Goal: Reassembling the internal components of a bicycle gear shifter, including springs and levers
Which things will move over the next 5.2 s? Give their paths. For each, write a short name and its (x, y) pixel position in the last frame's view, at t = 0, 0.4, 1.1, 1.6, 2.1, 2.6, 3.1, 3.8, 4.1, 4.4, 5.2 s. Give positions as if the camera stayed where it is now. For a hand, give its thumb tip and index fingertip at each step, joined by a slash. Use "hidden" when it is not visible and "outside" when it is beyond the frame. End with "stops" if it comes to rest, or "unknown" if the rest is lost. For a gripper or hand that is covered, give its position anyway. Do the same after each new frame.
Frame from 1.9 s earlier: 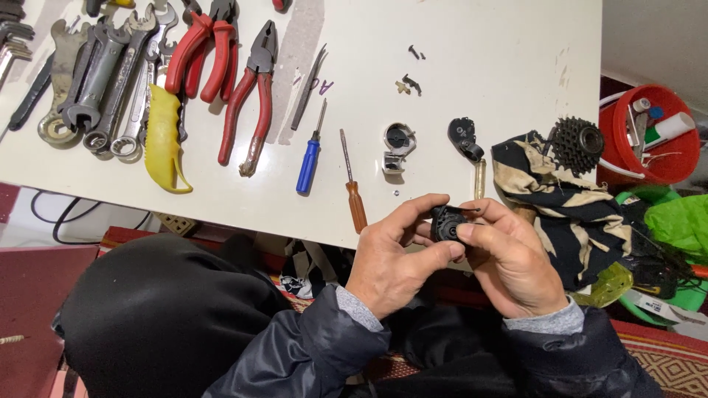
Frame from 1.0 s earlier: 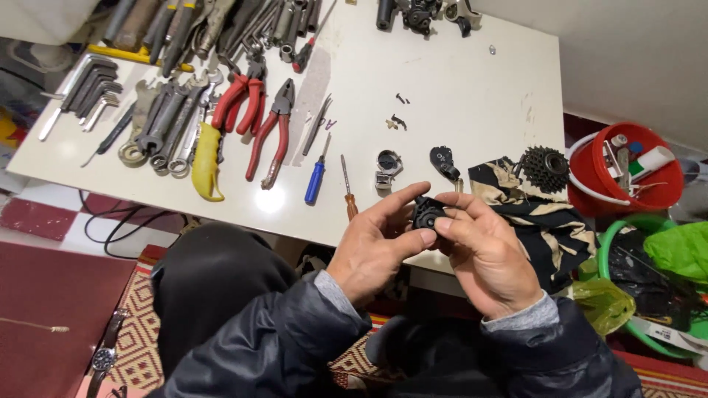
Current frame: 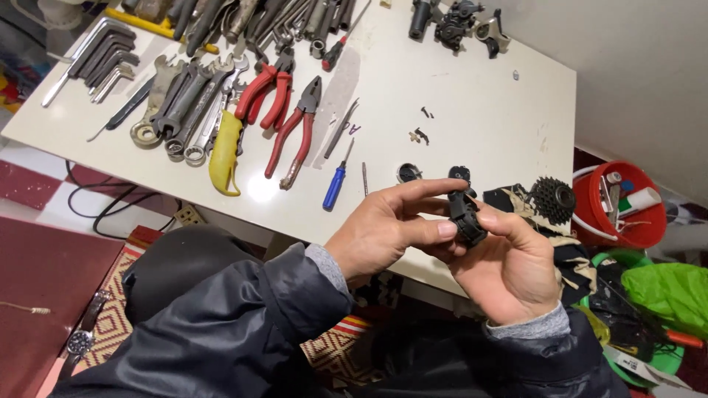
black gear shifter body with lever: (466, 218) (468, 220) (471, 222) (471, 231) (465, 235) (469, 237) (465, 240) (463, 243) (418, 206) (392, 195) (415, 216)
left hand: (455, 230)/(462, 183) (462, 229)/(464, 194) (470, 226)/(461, 200) (471, 234)/(460, 209) (477, 235)/(465, 223) (463, 234)/(466, 221) (460, 232)/(462, 224) (455, 230)/(456, 224) (407, 194)/(407, 185) (381, 184)/(377, 176) (408, 206)/(401, 199)
right hand: (483, 215)/(459, 198) (484, 215)/(452, 194) (487, 210)/(462, 209) (493, 210)/(455, 206) (493, 218)/(450, 220) (487, 229)/(469, 213) (483, 233)/(462, 221) (481, 236)/(456, 235) (477, 218)/(470, 208) (447, 222)/(446, 212) (424, 231)/(425, 232)

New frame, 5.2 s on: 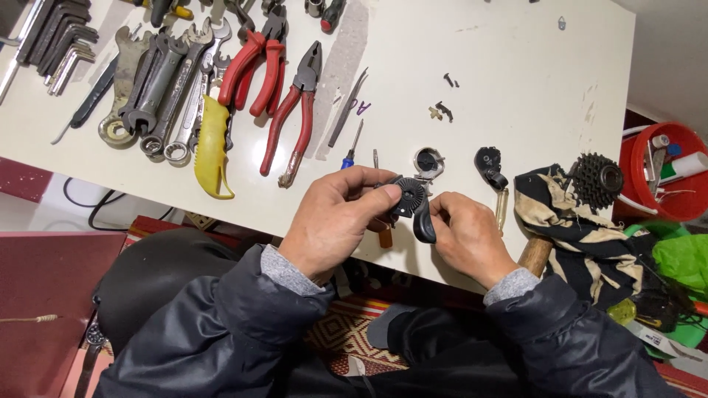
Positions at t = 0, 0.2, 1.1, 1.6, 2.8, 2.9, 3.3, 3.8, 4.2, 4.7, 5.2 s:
black gear shifter body with lever: (410, 201) (415, 202) (418, 210) (429, 216) stops
left hand: (401, 191)/(396, 183) (407, 193)/(401, 185) (410, 202)/(404, 196) (423, 205)/(421, 201) (431, 212)/(431, 208) (429, 213)/(431, 210) (428, 209)/(426, 205) stops
right hand: (427, 216)/(428, 217) (436, 219)/(432, 223) (460, 216)/(454, 210) (457, 215)/(464, 201) (441, 221)/(441, 201) (440, 223)/(438, 203) (439, 215)/(439, 201) (438, 216)/(436, 212) (440, 218)/(440, 220) (444, 217)/(442, 218) (445, 213)/(444, 215)

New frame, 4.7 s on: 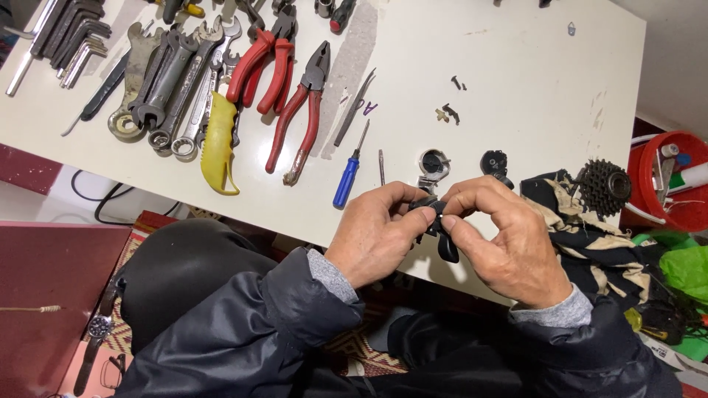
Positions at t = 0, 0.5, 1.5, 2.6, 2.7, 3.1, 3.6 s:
black gear shifter body with lever: (436, 222) (437, 222) (442, 223) (450, 230) stops
left hand: (431, 210)/(429, 204) (432, 211)/(430, 203) (435, 211)/(433, 205) (442, 215)/(439, 207) (443, 215)/(439, 207) (442, 210)/(441, 206) (444, 217)/(437, 207)
right hand: (450, 218)/(448, 220) (451, 215)/(450, 217) (447, 214)/(453, 198) (466, 218)/(444, 215) stops

